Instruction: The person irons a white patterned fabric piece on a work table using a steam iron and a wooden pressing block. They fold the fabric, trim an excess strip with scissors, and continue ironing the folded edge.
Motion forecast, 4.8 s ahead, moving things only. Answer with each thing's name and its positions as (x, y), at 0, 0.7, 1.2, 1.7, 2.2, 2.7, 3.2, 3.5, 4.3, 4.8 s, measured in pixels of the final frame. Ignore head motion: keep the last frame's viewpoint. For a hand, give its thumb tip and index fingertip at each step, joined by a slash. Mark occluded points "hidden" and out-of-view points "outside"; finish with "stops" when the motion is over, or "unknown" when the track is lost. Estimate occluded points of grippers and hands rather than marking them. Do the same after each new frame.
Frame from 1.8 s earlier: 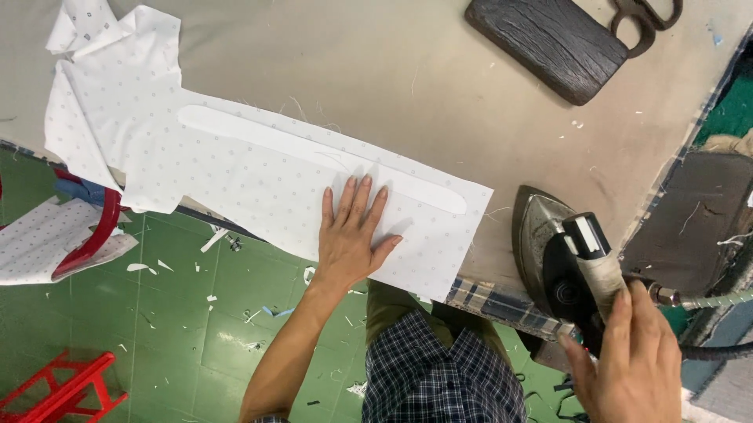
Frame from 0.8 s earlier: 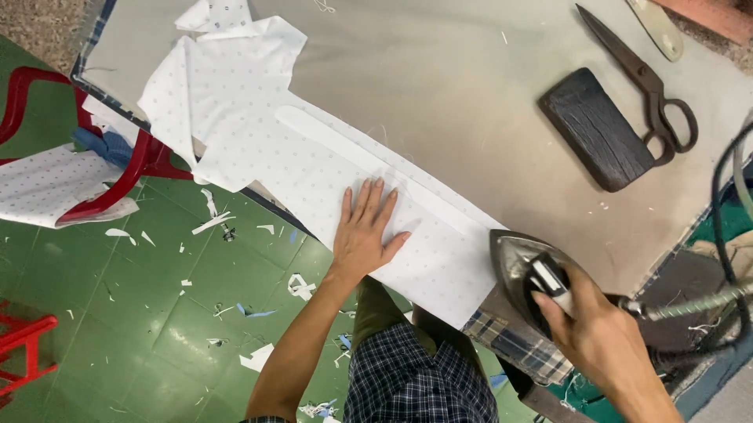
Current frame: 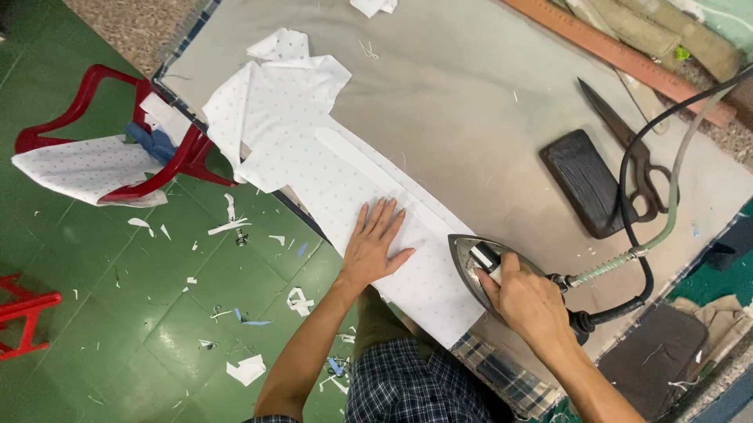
steam iron: (504, 277) (509, 288) (517, 294) (517, 294) (507, 280) (497, 266) (490, 256) (500, 274) (484, 259) (484, 258)
left hand: (416, 248)/(406, 210) (416, 251)/(403, 210) (416, 251)/(403, 211) (417, 250)/(405, 211) (413, 254)/(403, 214) (389, 220)/(380, 187) (401, 231)/(397, 193) (407, 233)/(406, 193) stops
right hand: (479, 277)/(506, 267) (548, 337)/(531, 304) unknown

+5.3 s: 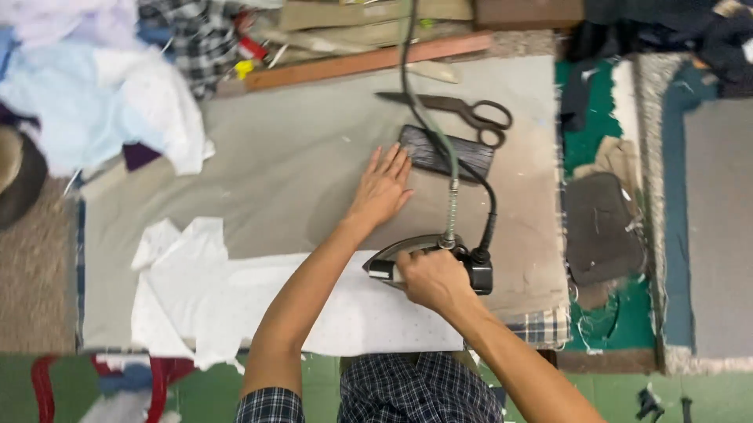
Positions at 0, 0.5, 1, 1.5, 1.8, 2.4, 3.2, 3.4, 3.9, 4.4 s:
steam iron: (426, 267) (428, 265) (430, 265) (419, 275) (425, 290) (433, 303) (425, 298) (419, 293) (422, 287) (425, 287)
dark wooden pressing block: (446, 154) (415, 162) (375, 186) (336, 363) (491, 346) (544, 291) (525, 286) (529, 287) (522, 294) (522, 300)
left hand: (414, 192)/(411, 160) (402, 197)/(395, 161) (368, 212)/(361, 177) (340, 370)/(338, 337) (512, 372)/(491, 332) (565, 315)/(553, 276) (561, 319)/(551, 284) (561, 315)/(549, 283) (559, 317)/(548, 286) (558, 323)/(546, 293)
right hand: (403, 286)/(412, 269) (397, 287)/(405, 269) (394, 285)/(406, 266) (389, 295)/(403, 274) (389, 295)/(408, 272) (447, 310)/(424, 274) (391, 296)/(415, 273) (393, 288)/(413, 266) stops

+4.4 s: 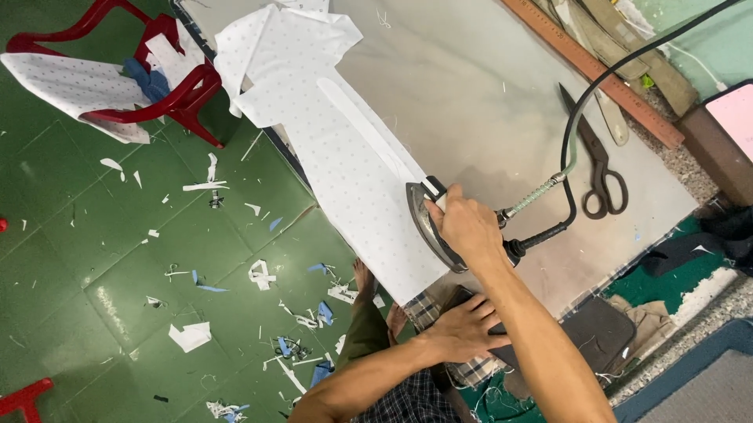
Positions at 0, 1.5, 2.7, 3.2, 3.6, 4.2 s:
steam iron: (452, 227) (462, 214) (457, 215) (457, 218) (490, 267) (589, 238)
dark wooden pressing block: (482, 325) (479, 74) (345, 115) (331, 132) (382, 168) (459, 242)
left hand: (491, 364)/(514, 332) (479, 102)/(507, 73) (358, 137)/(361, 101) (348, 147)/(341, 115) (387, 190)/(409, 164) (453, 264)/(486, 250)
right hand: (426, 201)/(455, 209) (426, 206)/(449, 206) (429, 205)/(450, 210) (431, 204)/(452, 209) (466, 247)/(484, 255) (591, 197)/(616, 211)

